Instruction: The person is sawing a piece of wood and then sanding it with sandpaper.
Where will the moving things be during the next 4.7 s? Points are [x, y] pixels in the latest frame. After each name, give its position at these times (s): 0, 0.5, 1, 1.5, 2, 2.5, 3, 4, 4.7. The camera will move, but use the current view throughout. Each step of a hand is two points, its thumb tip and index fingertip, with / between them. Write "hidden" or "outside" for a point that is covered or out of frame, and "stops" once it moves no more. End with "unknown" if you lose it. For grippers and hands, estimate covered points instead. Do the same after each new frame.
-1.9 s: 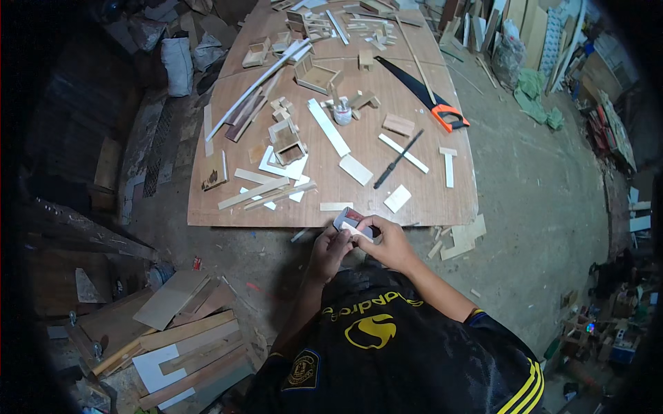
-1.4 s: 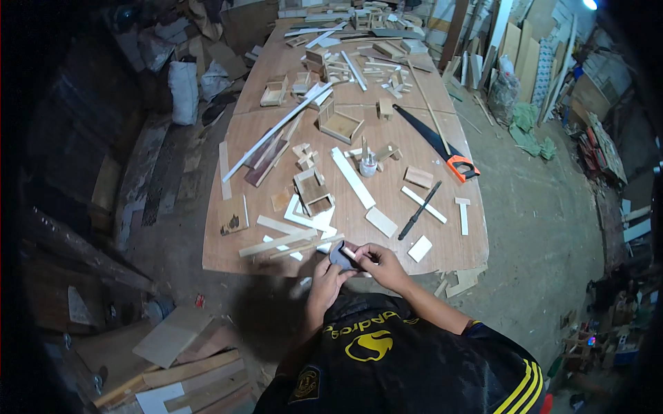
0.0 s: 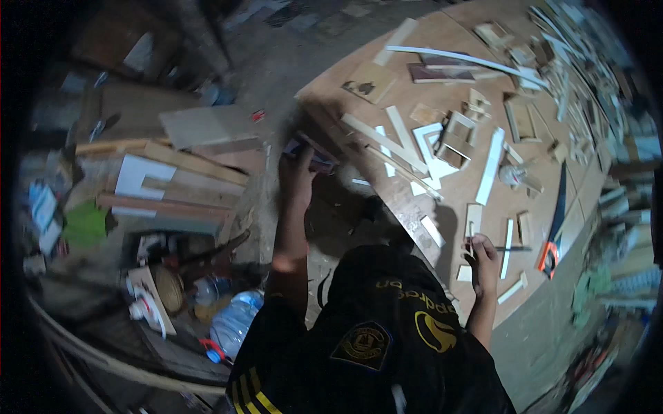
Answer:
folded sandpaper: [307, 151] [353, 249] [400, 236] [413, 228] [467, 215] [465, 210] [430, 199] [410, 210] [397, 206]
small wooden slat: [471, 236] [462, 238] [530, 204] [529, 189] stops
small wooden slat: hidden hidden hidden hidden hidden [507, 195] [535, 119] hidden hidden
left hand: [311, 157]/[308, 154] [358, 246]/[361, 244] [412, 240]/[416, 235] [424, 236]/[425, 231] [475, 220]/[474, 212] [470, 212]/[463, 215] [438, 192]/[435, 197] [412, 205]/[413, 201] [396, 198]/[403, 196]
right hand: [470, 237]/[465, 237] [465, 237]/[461, 237] [530, 202]/[523, 205] [536, 199]/[532, 199] [497, 218]/[495, 208] [517, 205]/[509, 197] [538, 125]/[536, 123] [533, 116]/[533, 118] [545, 128]/[543, 129]

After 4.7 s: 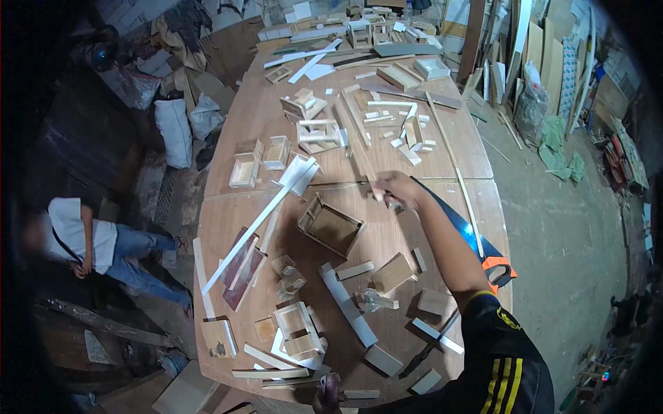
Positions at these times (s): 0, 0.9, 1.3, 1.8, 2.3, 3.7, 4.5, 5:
folded sandpaper: [329, 387] [355, 401] [349, 397] [350, 363] hidden [351, 370] stops
small wooden slat: hidden [472, 325] hidden hidden hidden hidden hidden outside
long white-faced wood strip: [359, 145] [454, 313] [417, 373] [424, 392] outside outside outside outside
left hand: [320, 389]/[327, 378] [358, 407]/[355, 397] [348, 406]/[342, 391] [351, 377]/[344, 364] [375, 383]/[390, 372] outside outside outside
right hand: [378, 186]/[378, 190] [455, 340]/[443, 337] [449, 373]/[447, 367] [457, 395]/[460, 386] outside outside outside outside

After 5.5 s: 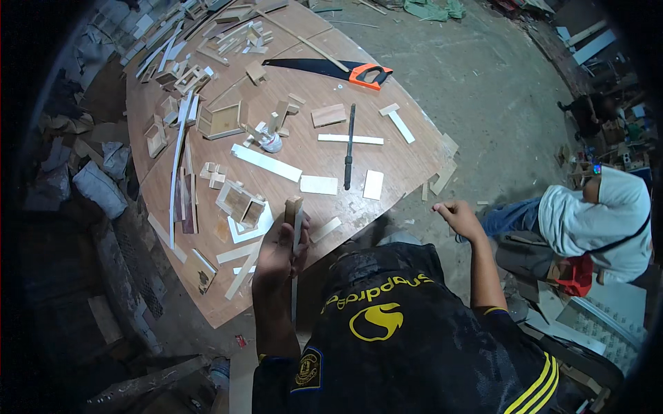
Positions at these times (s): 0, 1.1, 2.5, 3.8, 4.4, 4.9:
small wooden slat: [444, 206] hidden hidden hidden [457, 186] [467, 152]
long white-faced wood strip: [296, 259] [460, 312] [459, 277] [419, 262] [397, 235] [421, 203]
left hand: [283, 220]/[305, 224] [472, 287]/[469, 288] [465, 272]/[452, 269] [470, 229]/[460, 224] [452, 199]/[440, 192] [446, 192]/[433, 183]
right hand: [436, 209]/[437, 212] [479, 282]/[484, 275] [483, 256]/[467, 267] [477, 202]/[480, 221] [462, 191]/[454, 181] [467, 157]/[460, 153]

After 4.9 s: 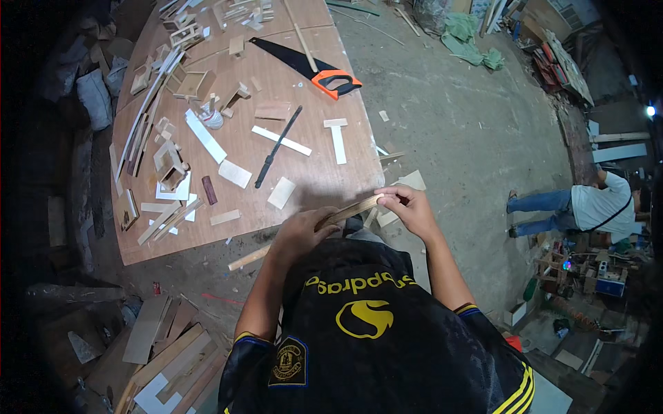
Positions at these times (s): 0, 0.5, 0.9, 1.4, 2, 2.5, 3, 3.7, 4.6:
small wooden slat: [385, 196] [396, 195] [398, 185] [409, 179] [436, 210] [438, 230] [428, 182] [436, 208] [444, 201]
long white-faced wood strip: [305, 230] [330, 213] [335, 203] [347, 198] [356, 194] [353, 198] [347, 201] [322, 177] [323, 184]
left hand: [338, 229]/[332, 214] [346, 213]/[344, 203] [347, 205]/[346, 196] [361, 197]/[360, 189] [377, 193]/[377, 181] [378, 195]/[377, 187] [372, 195]/[372, 186] [327, 169]/[319, 164] [322, 176]/[314, 173]
right hand: [382, 201]/[378, 193] [395, 198]/[396, 194] [393, 188]/[394, 182] [405, 182]/[405, 176] [432, 219]/[429, 216] [433, 228]/[429, 227] [423, 186]/[420, 183] [432, 210]/[428, 208] [439, 202]/[436, 202]

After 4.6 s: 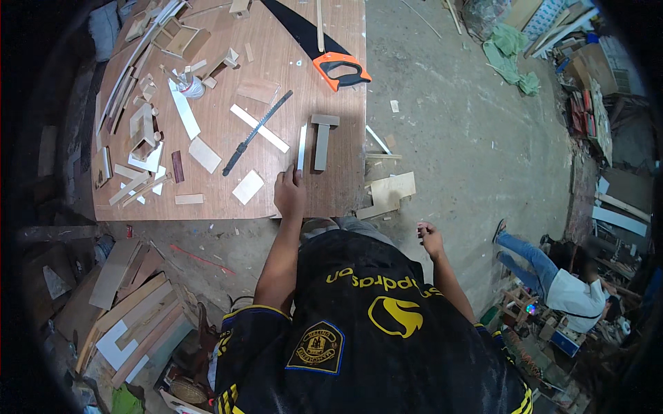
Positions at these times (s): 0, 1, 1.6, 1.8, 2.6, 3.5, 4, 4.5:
small wooden slat: [423, 231] [376, 186] [372, 197] [369, 199] [391, 142] [319, 109] [277, 93] [277, 93]
long white-faced wood strip: [297, 181] [317, 203] [312, 201] [309, 203] [303, 210] [305, 211] stops
orange-handled hand saw: [317, 42] [317, 42] [317, 42] [317, 42] [317, 42] [309, 46] [422, 161] [391, 207]
left hand: [298, 172]/[292, 166] [335, 201]/[341, 191] [357, 206]/[360, 193] [363, 206]/[365, 195] [358, 210]/[360, 202] [363, 214]/[366, 207] [358, 207]/[361, 200] [355, 208]/[358, 201]
right hand: [420, 225]/[416, 224] [378, 194]/[376, 178] [376, 199]/[377, 193] [374, 201]/[375, 196] [386, 146]/[384, 138] [334, 88]/[337, 76] [431, 232]/[434, 228] [388, 259]/[394, 253]

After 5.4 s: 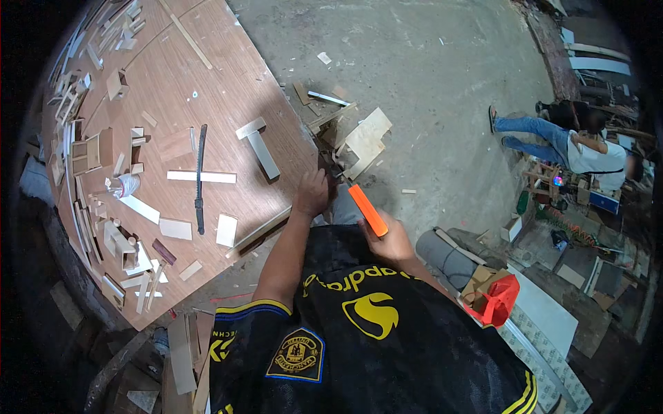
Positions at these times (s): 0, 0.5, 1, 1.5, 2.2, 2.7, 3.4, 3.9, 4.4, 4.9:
orange-handled hand saw: [347, 182] [353, 192] [363, 210] [395, 257] [398, 243] [359, 190] [365, 200] [369, 213] [373, 216] [374, 219]
right hand: [362, 223]/[367, 218] [365, 229]/[367, 223] [371, 245]/[373, 240] [403, 294]/[406, 293] [427, 289]/[429, 285] [386, 228]/[388, 223] [388, 248]/[394, 246] [395, 257]/[402, 251] [395, 255]/[401, 249] [404, 259]/[410, 250]

